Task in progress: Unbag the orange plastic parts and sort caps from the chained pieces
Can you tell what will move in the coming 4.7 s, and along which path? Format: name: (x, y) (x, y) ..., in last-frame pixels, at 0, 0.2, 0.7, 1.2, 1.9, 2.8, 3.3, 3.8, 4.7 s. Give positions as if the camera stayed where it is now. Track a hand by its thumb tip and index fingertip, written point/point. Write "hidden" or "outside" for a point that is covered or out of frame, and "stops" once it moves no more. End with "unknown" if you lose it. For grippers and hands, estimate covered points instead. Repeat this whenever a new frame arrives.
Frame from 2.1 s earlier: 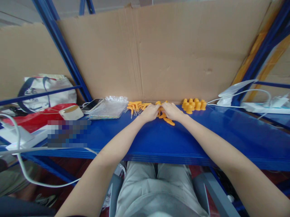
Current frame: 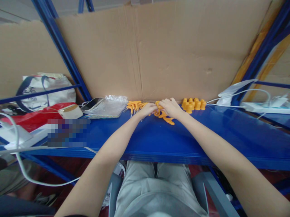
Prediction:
orange T-handle corkscrew: (155, 109) (154, 109) (153, 109) (147, 105) (148, 105) (148, 104) (145, 102) (146, 105) (145, 105)
orange plastic cap: (160, 106) (160, 106) (159, 105) (179, 95) (197, 106) (195, 109) stops
left hand: (157, 108)/(155, 111) (157, 108)/(154, 112) (156, 107)/(155, 110) (152, 101)/(151, 104) (151, 103)/(152, 104) (150, 101)/(151, 103) (147, 100)/(148, 100) (149, 112)/(151, 109) (144, 109)/(147, 110)
right hand: (161, 108)/(159, 107) (159, 109)/(158, 108) (161, 106)/(158, 106) (175, 95)/(177, 93) (196, 103)/(197, 104) (193, 104)/(195, 104) (193, 104)/(193, 105) (192, 103)/(193, 104) (197, 102)/(195, 103)

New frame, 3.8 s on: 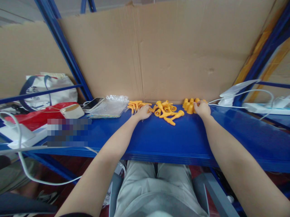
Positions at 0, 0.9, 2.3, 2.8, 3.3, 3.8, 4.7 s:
orange T-handle corkscrew: (164, 115) (164, 115) (164, 115) (163, 113) (163, 113) (157, 108) (158, 108)
orange plastic cap: (159, 104) (159, 104) (159, 104) (159, 104) (159, 105) (157, 98) (162, 107)
left hand: (150, 112)/(152, 109) (145, 109)/(148, 110) (148, 113)/(150, 111) (151, 111)/(153, 110) (155, 109)/(155, 112) (158, 104)/(162, 105) (156, 109)/(157, 109)
right hand: (194, 103)/(194, 105) (198, 102)/(196, 103) (177, 101)/(175, 101) (162, 112)/(160, 111) (164, 109)/(162, 106) (158, 110)/(156, 109) (160, 109)/(157, 107)

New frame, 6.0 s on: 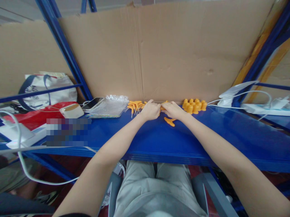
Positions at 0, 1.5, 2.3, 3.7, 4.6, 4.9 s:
orange T-handle corkscrew: (160, 108) (158, 107) (150, 100) (147, 101) (148, 105) (148, 104)
orange plastic cap: (164, 108) (163, 107) (202, 95) (202, 108) stops
left hand: (159, 110)/(159, 110) (159, 108)/(158, 111) (151, 100)/(152, 102) (146, 105)/(148, 102) (151, 109)/(151, 106) (153, 113)/(153, 108)
right hand: (162, 110)/(160, 108) (164, 106)/(161, 107) (198, 94)/(200, 95) (203, 102)/(203, 103) (168, 107)/(164, 101) (168, 108)/(163, 104)

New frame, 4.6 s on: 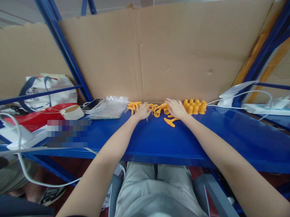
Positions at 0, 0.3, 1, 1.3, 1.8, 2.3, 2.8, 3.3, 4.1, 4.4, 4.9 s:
orange T-handle corkscrew: (156, 108) (156, 108) (158, 106) (156, 101) (157, 105) (158, 107) (159, 109) (158, 107) (154, 108) stops
left hand: (151, 110)/(151, 106) (153, 114)/(153, 109) (150, 112)/(152, 108) (153, 107)/(154, 100) (155, 106)/(157, 106) (157, 108)/(158, 109) (158, 110)/(159, 111) (161, 106)/(158, 110) (159, 106)/(159, 108) (160, 104)/(162, 105) (159, 105)/(158, 107)
right hand: (168, 107)/(164, 101) (168, 109)/(163, 104) (167, 107)/(167, 105) (165, 107)/(162, 101) (164, 107)/(159, 102) (162, 107)/(160, 107) (162, 110)/(160, 108) (165, 104)/(161, 105) (165, 104)/(160, 103) (168, 100)/(163, 100) (164, 106)/(160, 103)

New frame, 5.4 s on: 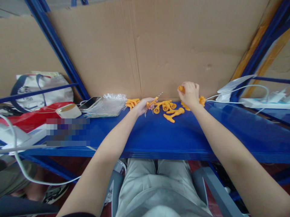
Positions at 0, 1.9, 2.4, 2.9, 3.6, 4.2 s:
orange T-handle corkscrew: (152, 102) (144, 102) hidden hidden hidden hidden
orange plastic cap: (181, 89) hidden hidden (205, 104) stops
orange T-handle corkscrew: hidden (164, 103) (164, 103) (164, 103) (158, 101) (154, 99)
orange plastic cap: (156, 110) (156, 110) (156, 110) (156, 108) (161, 100) (164, 101)
left hand: (155, 99)/(157, 101) (148, 108)/(148, 104) (151, 105)/(152, 103) (153, 106)/(154, 109) (161, 100)/(161, 101) (156, 102)/(158, 102)

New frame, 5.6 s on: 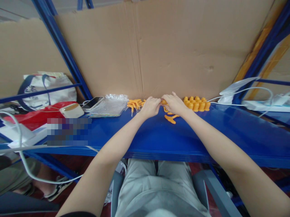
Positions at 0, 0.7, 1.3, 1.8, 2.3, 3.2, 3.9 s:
orange T-handle corkscrew: (160, 102) (160, 104) (159, 104) (157, 106) (155, 106) (152, 102) (149, 100)
orange plastic cap: (164, 102) (164, 103) (163, 103) (162, 103) (163, 102) (183, 94) (192, 102)
left hand: (159, 104)/(160, 106) (159, 105)/(160, 106) (160, 104)/(161, 106) (163, 104)/(160, 107) (161, 101)/(162, 105) (155, 101)/(155, 102) (151, 100)/(151, 98)
right hand: (163, 103)/(160, 102) (164, 104)/(161, 103) (165, 102)/(161, 102) (164, 101)/(160, 103) (166, 101)/(161, 102) (180, 95)/(182, 93) (193, 106)/(190, 102)

